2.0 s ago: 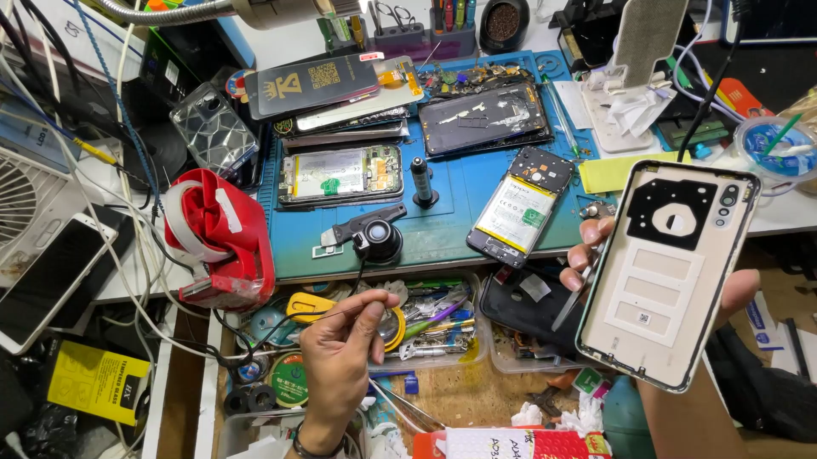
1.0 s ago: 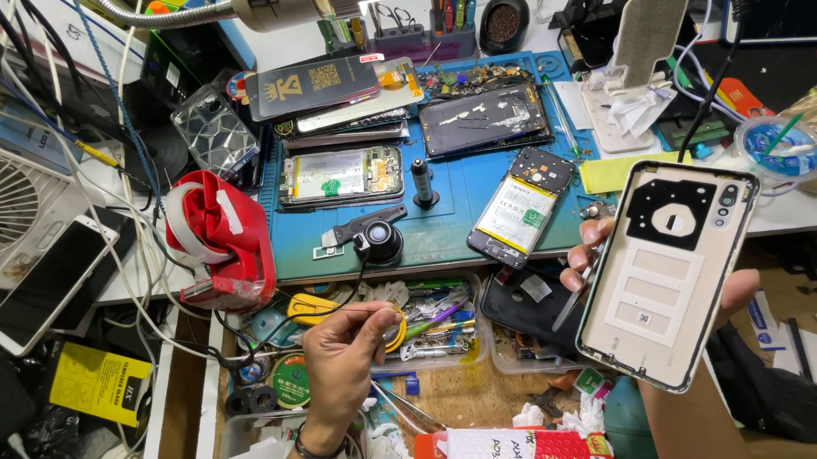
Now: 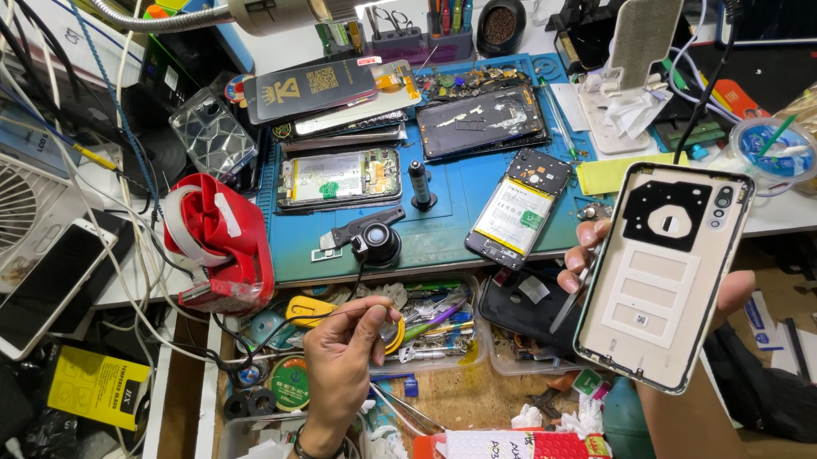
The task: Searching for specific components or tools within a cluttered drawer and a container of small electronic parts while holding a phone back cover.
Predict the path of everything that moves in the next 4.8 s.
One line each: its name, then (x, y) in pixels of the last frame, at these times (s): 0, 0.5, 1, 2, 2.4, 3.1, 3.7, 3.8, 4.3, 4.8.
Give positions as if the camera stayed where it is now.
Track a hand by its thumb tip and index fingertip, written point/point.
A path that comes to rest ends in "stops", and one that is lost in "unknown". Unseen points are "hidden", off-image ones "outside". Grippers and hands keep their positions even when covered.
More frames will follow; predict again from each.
left hand: (380, 311)/(391, 302) (391, 326)/(394, 332) (299, 169)/(264, 188) (481, 373)/(462, 387) (480, 457)/(437, 447) (471, 455)/(445, 449) outside/(447, 450) outside/(447, 450) outside/(448, 450) outside/(448, 447)
right hand: (754, 286)/(621, 219) (756, 287)/(621, 219) (764, 280)/(629, 212) (772, 283)/(629, 217) (758, 286)/(622, 224) (762, 287)/(627, 222) (757, 284)/(625, 221) (754, 284)/(612, 226) (755, 284)/(612, 226) (747, 279)/(602, 230)

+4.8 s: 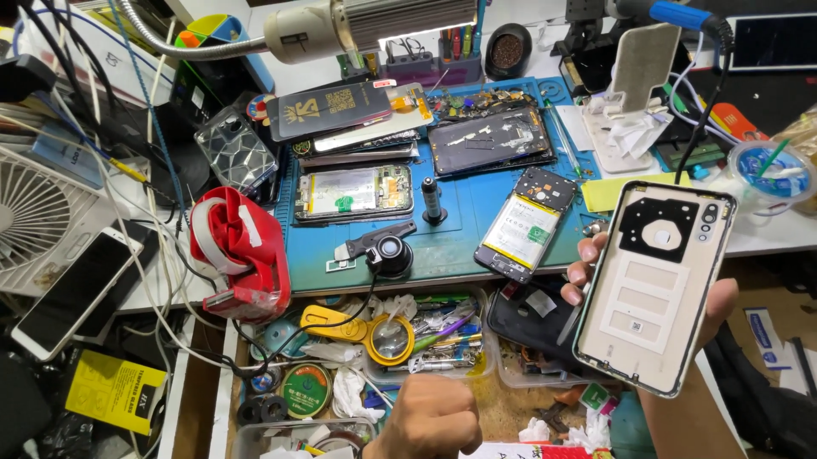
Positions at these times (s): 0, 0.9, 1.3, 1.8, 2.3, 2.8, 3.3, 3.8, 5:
beige phone back cover: (655, 287) (653, 287) (653, 286) (644, 285) stops
left hand: outside/(455, 448) outside/(452, 444) outside/(452, 445) (479, 409)/(449, 436) (478, 409)/(452, 436) (483, 417)/(449, 437) outside/(448, 440) (479, 429)/(443, 436) (473, 447)/(442, 438)
right hand: (739, 288)/(603, 241) (738, 289)/(605, 241) (735, 289)/(602, 240) (724, 285)/(593, 240) (721, 289)/(588, 245) (715, 288)/(586, 243) (712, 288)/(587, 243) (720, 292)/(588, 243) (728, 285)/(593, 238)

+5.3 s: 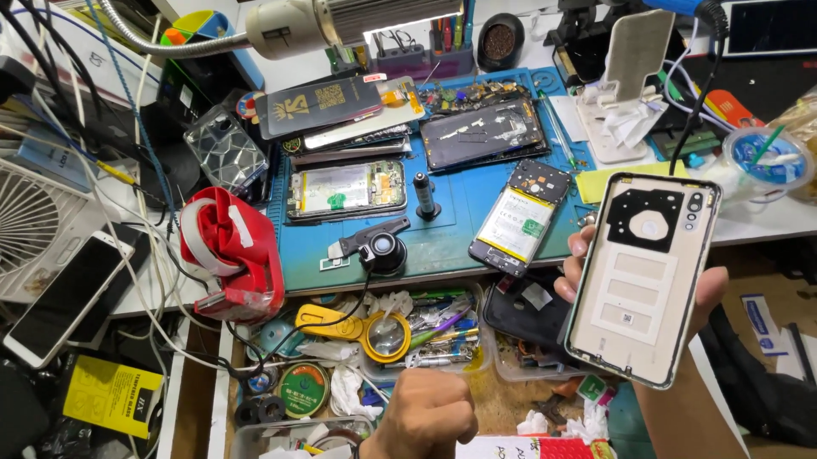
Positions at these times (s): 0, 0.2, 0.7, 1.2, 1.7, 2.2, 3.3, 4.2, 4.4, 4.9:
beige phone back cover: (642, 279) (641, 280) (637, 277) (637, 280) (638, 276) (644, 277) (648, 274) (615, 282) (596, 288) (516, 297)
left hand: outside/(447, 438) (479, 426)/(444, 435) (477, 458)/(446, 436) (474, 399)/(447, 431) (484, 454)/(452, 434) (466, 396)/(449, 431) (487, 222)/(475, 179) (484, 343)/(494, 338) (486, 338)/(488, 315) (517, 364)/(451, 265)
right hand: (728, 279)/(591, 233) (724, 281)/(588, 233) (721, 282)/(585, 230) (721, 283)/(586, 232) (724, 278)/(594, 222) (731, 281)/(591, 229) (736, 275)/(593, 226) (680, 285)/(568, 228) (653, 297)/(566, 225) (539, 334)/(498, 300)

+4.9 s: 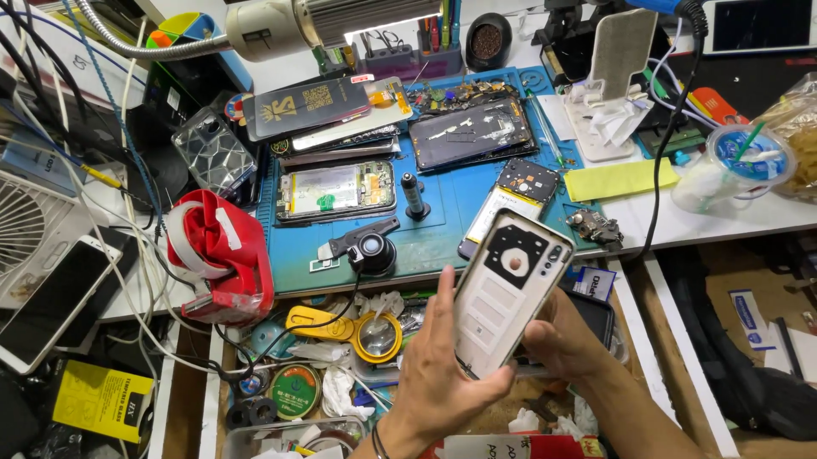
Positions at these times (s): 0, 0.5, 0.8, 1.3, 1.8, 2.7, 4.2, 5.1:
beige phone back cover: (507, 296) (463, 264) (458, 263) (458, 263) (459, 264) (465, 268) (495, 296) (499, 288)
left hand: (509, 363)/(442, 264) (479, 326)/(404, 248) (475, 323)/(401, 245) (473, 322)/(402, 245) (474, 324)/(403, 244) (480, 332)/(400, 257) (451, 316)/(451, 278) (446, 308)/(450, 307)
right hand: (529, 332)/(489, 299) (569, 273)/(523, 242) (563, 265)/(559, 208) (544, 265)/(529, 228) (547, 257)/(524, 240) (510, 314)/(506, 315) (544, 290)/(536, 338) (540, 300)/(507, 320)

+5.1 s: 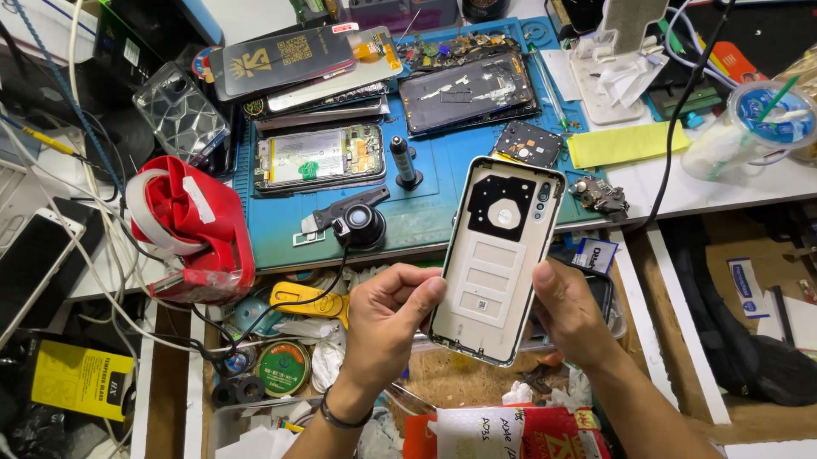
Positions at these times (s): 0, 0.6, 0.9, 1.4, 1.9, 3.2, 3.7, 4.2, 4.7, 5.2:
beige phone back cover: (495, 261) (516, 287) (601, 259) (618, 261) (586, 319) stops
yellow magnifying glass: (332, 305) (332, 305) (332, 305) (332, 305) (328, 306) (302, 327) stops
purple and green toothbrush: hidden hidden hidden (416, 302) (416, 302) (436, 328) (430, 318) stops
red and white bubble-wrap package: (503, 433) (503, 433) (503, 433) (503, 433) (503, 433) (481, 424) stops
left hand: (439, 284)/(444, 282) (457, 294)/(463, 289) (423, 274)/(443, 261) (326, 304)/(349, 326) (328, 324)/(356, 296) (416, 359)/(413, 346) (393, 344)/(399, 346) (398, 353)/(394, 350) (405, 339)/(409, 340) (401, 340)/(392, 350)
right hand: (539, 274)/(504, 294) (557, 309)/(470, 245) (655, 285)/(541, 223) (634, 270)/(650, 335) (609, 305)/(621, 272) (507, 390)/(475, 372) stops

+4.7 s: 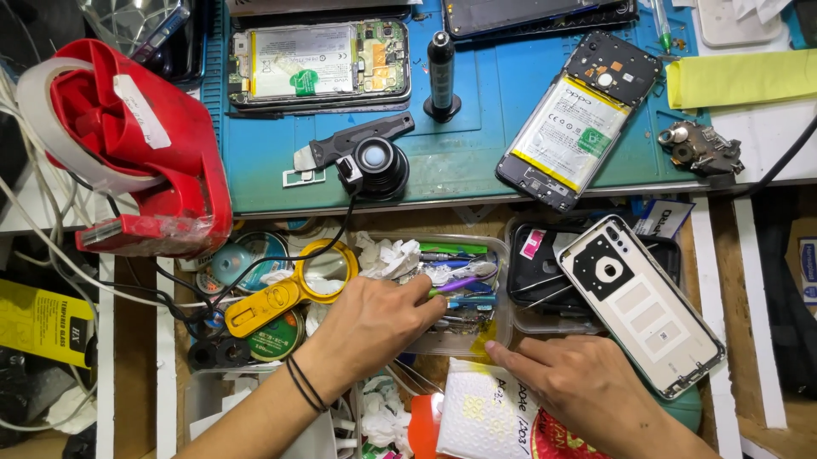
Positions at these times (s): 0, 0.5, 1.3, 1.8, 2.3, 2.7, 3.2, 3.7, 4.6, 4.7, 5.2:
purple and green toothbrush: (452, 286) (449, 282) (442, 289) (442, 289) (454, 279) (444, 271) (438, 272) (434, 270) (421, 245) (421, 245) hidden
left hand: (416, 305)/(421, 307) (411, 306)/(401, 317) (390, 321)/(380, 333) (404, 393)/(366, 387) (403, 287)/(419, 287) (412, 294)/(431, 287) (416, 294)/(455, 269) (405, 288)/(433, 276) (412, 260)/(415, 262) (426, 259)/(414, 263) (425, 271)/(415, 280)
right hand: (531, 364)/(493, 344) (530, 362)/(493, 345) (520, 374)/(481, 348) (484, 410)/(499, 404) (495, 408)/(486, 396) (485, 402)/(484, 392) (496, 383)/(467, 340) (501, 381)/(466, 340) (499, 376)/(468, 327) (500, 375)/(468, 325) (497, 380)/(472, 333)

